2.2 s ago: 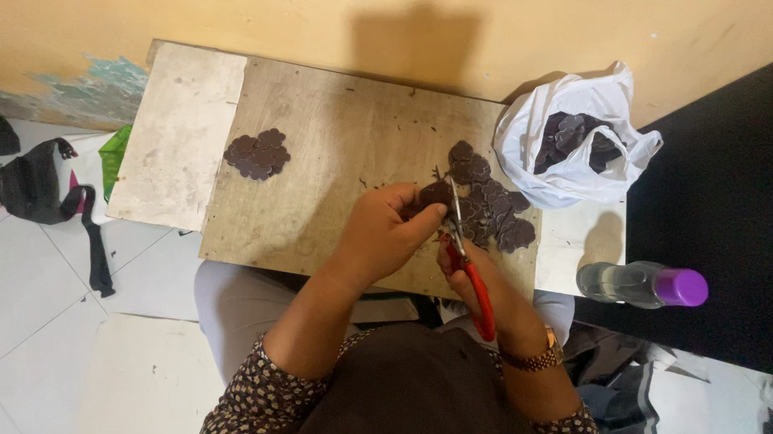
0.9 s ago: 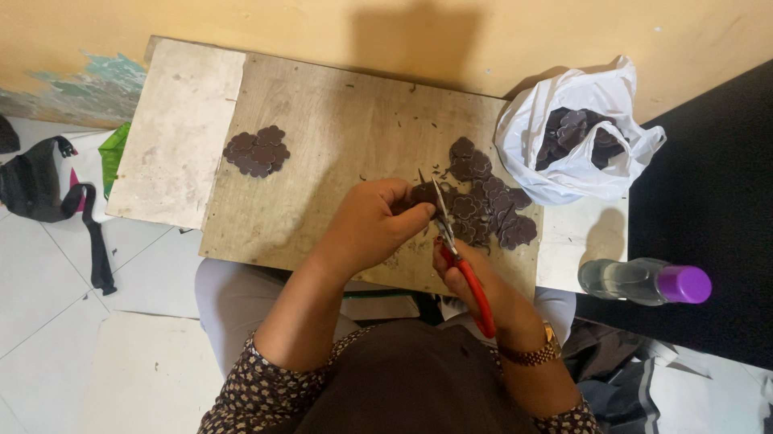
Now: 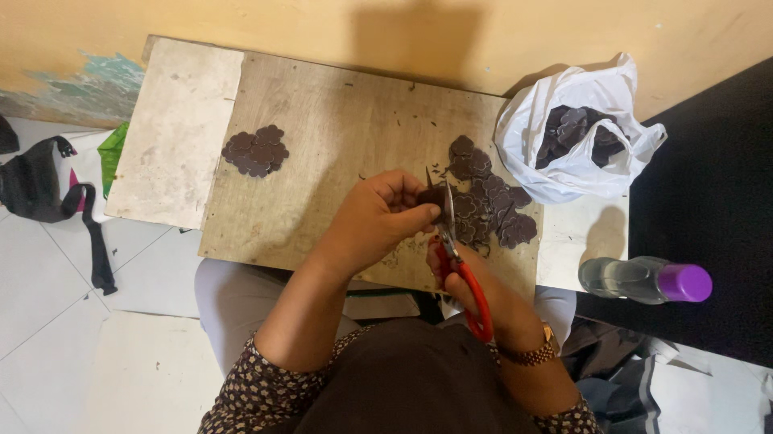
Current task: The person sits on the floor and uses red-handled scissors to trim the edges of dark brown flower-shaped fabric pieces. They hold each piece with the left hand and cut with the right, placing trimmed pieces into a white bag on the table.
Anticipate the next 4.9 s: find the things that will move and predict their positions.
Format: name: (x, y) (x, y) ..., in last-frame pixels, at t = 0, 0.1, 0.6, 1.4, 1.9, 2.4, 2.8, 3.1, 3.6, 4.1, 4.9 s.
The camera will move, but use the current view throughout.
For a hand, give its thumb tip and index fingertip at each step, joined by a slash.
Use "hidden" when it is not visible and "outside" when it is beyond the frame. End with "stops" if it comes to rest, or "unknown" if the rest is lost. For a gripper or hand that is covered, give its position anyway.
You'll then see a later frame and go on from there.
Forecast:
red-handled scissors: (455, 257) (455, 256) (466, 258) (467, 257) (474, 257) (473, 255) (470, 253) stops
dark brown flower-shaped fabric piece: (432, 200) (432, 201) (448, 205) (451, 209) (458, 212) (458, 213) (455, 212) (454, 210) (454, 211) (453, 211) (443, 211)
left hand: (432, 210)/(428, 205) (432, 211)/(428, 205) (448, 214)/(446, 210) (453, 218)/(449, 214) (461, 222)/(453, 220) (464, 220)/(455, 216) (459, 219)/(451, 216) (456, 213)/(456, 210) (453, 210)/(452, 205) (452, 207)/(452, 204) (444, 207)/(449, 205)
right hand: (451, 281)/(436, 273) (452, 281)/(432, 268) (464, 280)/(432, 250) (466, 284)/(437, 257) (477, 281)/(441, 265) (476, 273)/(442, 256) (469, 264)/(446, 263) (469, 265)/(443, 261) (471, 270)/(439, 245) (465, 259)/(446, 265) (460, 268)/(448, 268)

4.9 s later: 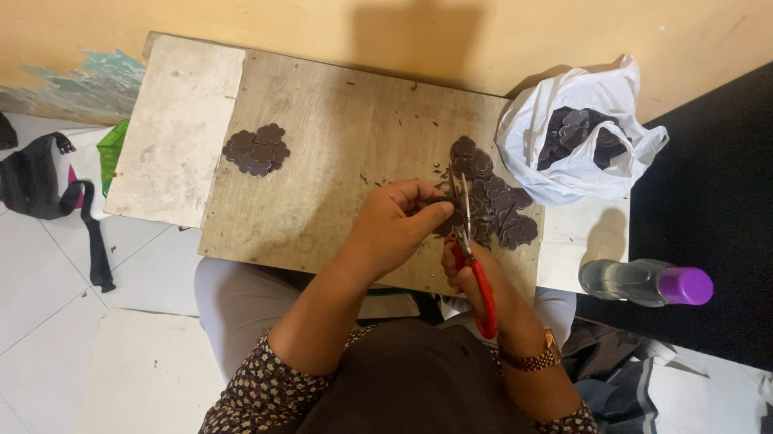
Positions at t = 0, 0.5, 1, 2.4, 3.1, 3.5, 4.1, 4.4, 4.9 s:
dark brown flower-shaped fabric piece: (444, 212) (442, 212) (441, 214) (440, 213) (436, 206) (435, 205) (434, 203) (430, 195) (441, 204)
right hand: (462, 270)/(449, 269) (461, 260)/(453, 275) (464, 275)/(450, 275) (459, 266)/(456, 277) (458, 262)/(452, 275) (459, 265)/(449, 274) (452, 260)/(446, 275) (456, 260)/(443, 265) (451, 275)/(432, 268)

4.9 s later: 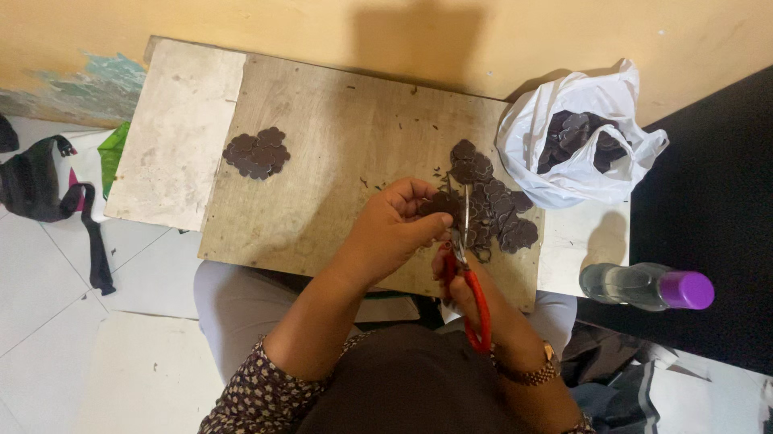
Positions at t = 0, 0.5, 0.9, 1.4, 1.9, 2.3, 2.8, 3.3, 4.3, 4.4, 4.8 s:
left hand: (444, 220)/(444, 205) (447, 221)/(439, 203) (449, 223)/(442, 206) (449, 223)/(442, 206) (448, 218)/(441, 202) (445, 219)/(439, 200) (443, 223)/(431, 202) (442, 227)/(431, 207) (429, 220)/(428, 202) (429, 222)/(428, 202) (435, 230)/(427, 208)
right hand: (451, 278)/(432, 271) (452, 283)/(440, 267) (460, 288)/(441, 268) (456, 288)/(441, 270) (460, 279)/(448, 281) (461, 276)/(448, 281) (464, 286)/(436, 282) (461, 289)/(440, 280) (462, 286)/(439, 289) (457, 288)/(438, 292) (456, 294)/(433, 285)

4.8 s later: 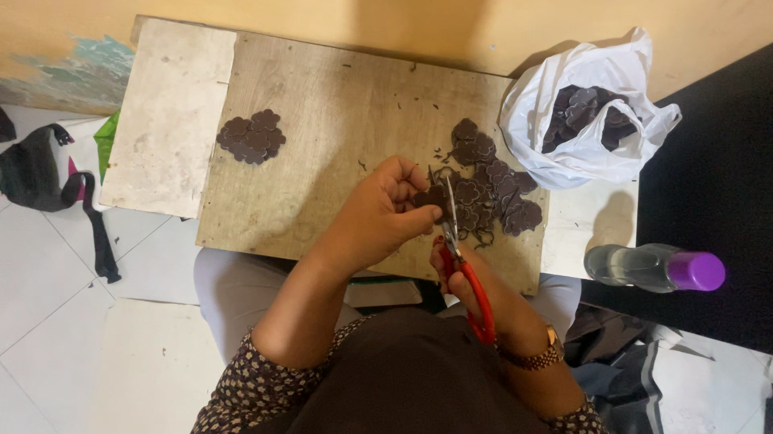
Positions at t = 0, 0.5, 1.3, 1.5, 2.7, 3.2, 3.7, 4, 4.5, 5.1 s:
dark brown flower-shaped fabric piece: (431, 200) (432, 198) (431, 203) (432, 203) (447, 207) (449, 210) (440, 210) (437, 209) (446, 212) (452, 215)
left hand: (435, 213)/(427, 191) (437, 206)/(424, 185) (435, 209)/(429, 193) (433, 211)/(430, 195) (445, 207)/(440, 201) (448, 214)/(448, 209) (442, 220)/(430, 193) (441, 216)/(427, 191) (448, 216)/(442, 198) (455, 216)/(452, 212)
right hand: (457, 278)/(434, 269) (455, 269)/(449, 276) (453, 281)/(429, 264) (464, 279)/(429, 266) (467, 276)/(440, 268) (472, 282)/(440, 277) (460, 286)/(441, 261) (467, 285)/(445, 270) (472, 283)/(440, 271) (468, 275)/(442, 260)

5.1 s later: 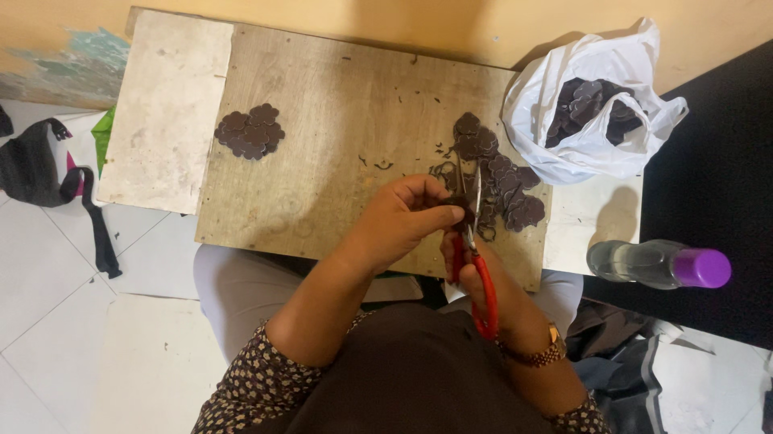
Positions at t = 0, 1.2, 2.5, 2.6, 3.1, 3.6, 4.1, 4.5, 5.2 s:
dark brown flower-shaped fabric piece: (454, 211) (459, 203) (447, 204) (446, 204) (443, 204) (439, 207) (439, 205) (438, 204) (431, 201)
left hand: (457, 213)/(453, 208) (456, 201)/(458, 197) (442, 198)/(446, 191) (442, 199)/(446, 190) (440, 198)/(445, 194) (438, 200)/(440, 197) stops
right hand: (470, 272)/(444, 257) (466, 261)/(442, 244) (462, 256)/(451, 259) (461, 256)/(456, 264) (459, 251)/(450, 262) (455, 264)/(444, 261) (458, 258)/(446, 267) stops

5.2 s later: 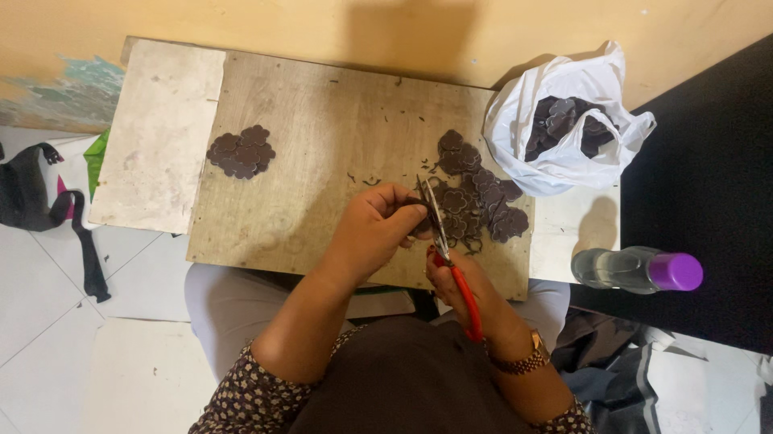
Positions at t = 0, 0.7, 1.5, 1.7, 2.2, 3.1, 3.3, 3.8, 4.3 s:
dark brown flower-shaped fabric piece: (417, 215) (407, 205) (406, 200) (410, 200) (419, 202) (427, 198) (426, 196) (419, 198) (414, 200)
left hand: (422, 208)/(424, 210) (417, 208)/(417, 205) (414, 209)/(418, 200) (415, 207)/(420, 200) (422, 210)/(420, 202) (432, 204)/(426, 200) (428, 201)/(423, 199) (425, 202)/(421, 197) (418, 209)/(414, 192)
right hand: (440, 267)/(437, 282) (435, 269)/(438, 283) (433, 272)/(426, 277) (429, 277)/(423, 278) (430, 275)/(419, 272) (435, 259)/(423, 268) (438, 259)/(423, 267) (436, 258)/(429, 272) (434, 264)/(434, 277)

